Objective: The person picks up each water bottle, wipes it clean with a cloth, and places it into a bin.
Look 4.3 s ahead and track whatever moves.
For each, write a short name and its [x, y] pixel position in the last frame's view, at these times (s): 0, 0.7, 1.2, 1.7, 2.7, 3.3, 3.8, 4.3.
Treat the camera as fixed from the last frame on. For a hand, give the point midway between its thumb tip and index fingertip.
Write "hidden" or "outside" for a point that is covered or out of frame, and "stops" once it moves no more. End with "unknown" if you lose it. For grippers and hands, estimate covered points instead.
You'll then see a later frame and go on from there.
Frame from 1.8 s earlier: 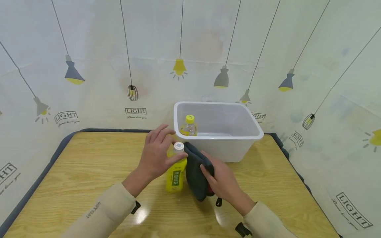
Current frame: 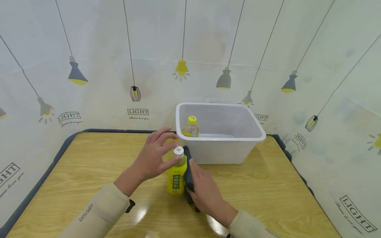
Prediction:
dark gray cloth: [189, 177] [201, 180] [196, 180] [191, 169] [190, 178] [201, 180] [195, 181] [191, 169]
right hand: [189, 169] [188, 184] [189, 173] [190, 159] [190, 176] [190, 189] [189, 174] [191, 157]

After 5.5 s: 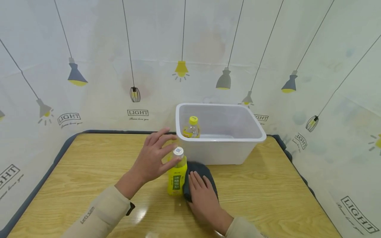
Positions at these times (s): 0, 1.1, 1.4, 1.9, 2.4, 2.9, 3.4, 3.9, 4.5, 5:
dark gray cloth: [199, 181] [201, 178] [200, 179] [201, 177] [193, 171] [186, 169] [186, 168] [189, 183] [199, 180] [193, 184]
right hand: [188, 184] [201, 172] [201, 170] [202, 166] [195, 158] [184, 159] [185, 162] [187, 173] [188, 185] [187, 171]

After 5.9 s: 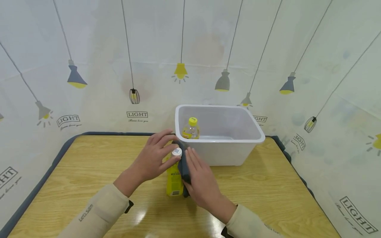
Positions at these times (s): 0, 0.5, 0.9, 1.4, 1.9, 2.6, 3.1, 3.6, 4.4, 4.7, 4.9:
dark gray cloth: [185, 169] [188, 179] [199, 182] [195, 182] [190, 169] [188, 175] [200, 181] [199, 179] stops
right hand: [185, 163] [189, 174] [188, 187] [187, 175] [188, 159] [189, 171] [188, 186] [191, 182] [198, 171] [200, 169] [201, 168]

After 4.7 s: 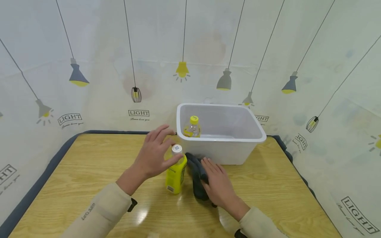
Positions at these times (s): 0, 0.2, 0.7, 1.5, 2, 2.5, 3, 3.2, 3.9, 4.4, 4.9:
dark gray cloth: [198, 177] [199, 176] [198, 174] [191, 168] [187, 166] [190, 172] [200, 180] [202, 181] [195, 184] [193, 173] [188, 168]
right hand: [201, 168] [202, 167] [202, 162] [190, 156] [187, 162] [191, 169] [189, 184] [189, 189] [188, 171] [190, 159] [189, 163]

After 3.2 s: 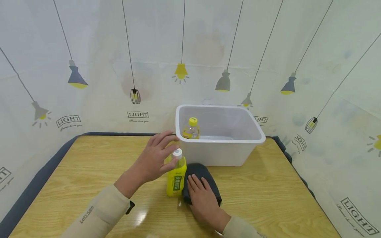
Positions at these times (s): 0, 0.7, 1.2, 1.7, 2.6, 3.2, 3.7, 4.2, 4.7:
dark gray cloth: [201, 182] [194, 185] [191, 174] [187, 170] [200, 183] [194, 185] [190, 171] [189, 171] [197, 182]
right hand: [188, 190] [187, 172] [189, 160] [188, 165] [188, 188] [187, 174] [188, 159] [190, 166] [188, 184]

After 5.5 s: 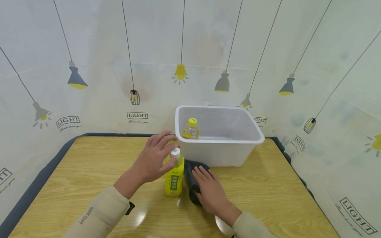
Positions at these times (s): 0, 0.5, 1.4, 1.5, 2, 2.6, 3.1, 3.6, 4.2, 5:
dark gray cloth: [196, 180] [197, 179] [199, 176] [199, 176] [199, 175] [193, 172] [186, 172] [185, 172] [196, 183] [191, 187]
right hand: [194, 179] [199, 171] [203, 166] [203, 165] [203, 163] [197, 157] [185, 158] [186, 164] [184, 185] [184, 173]

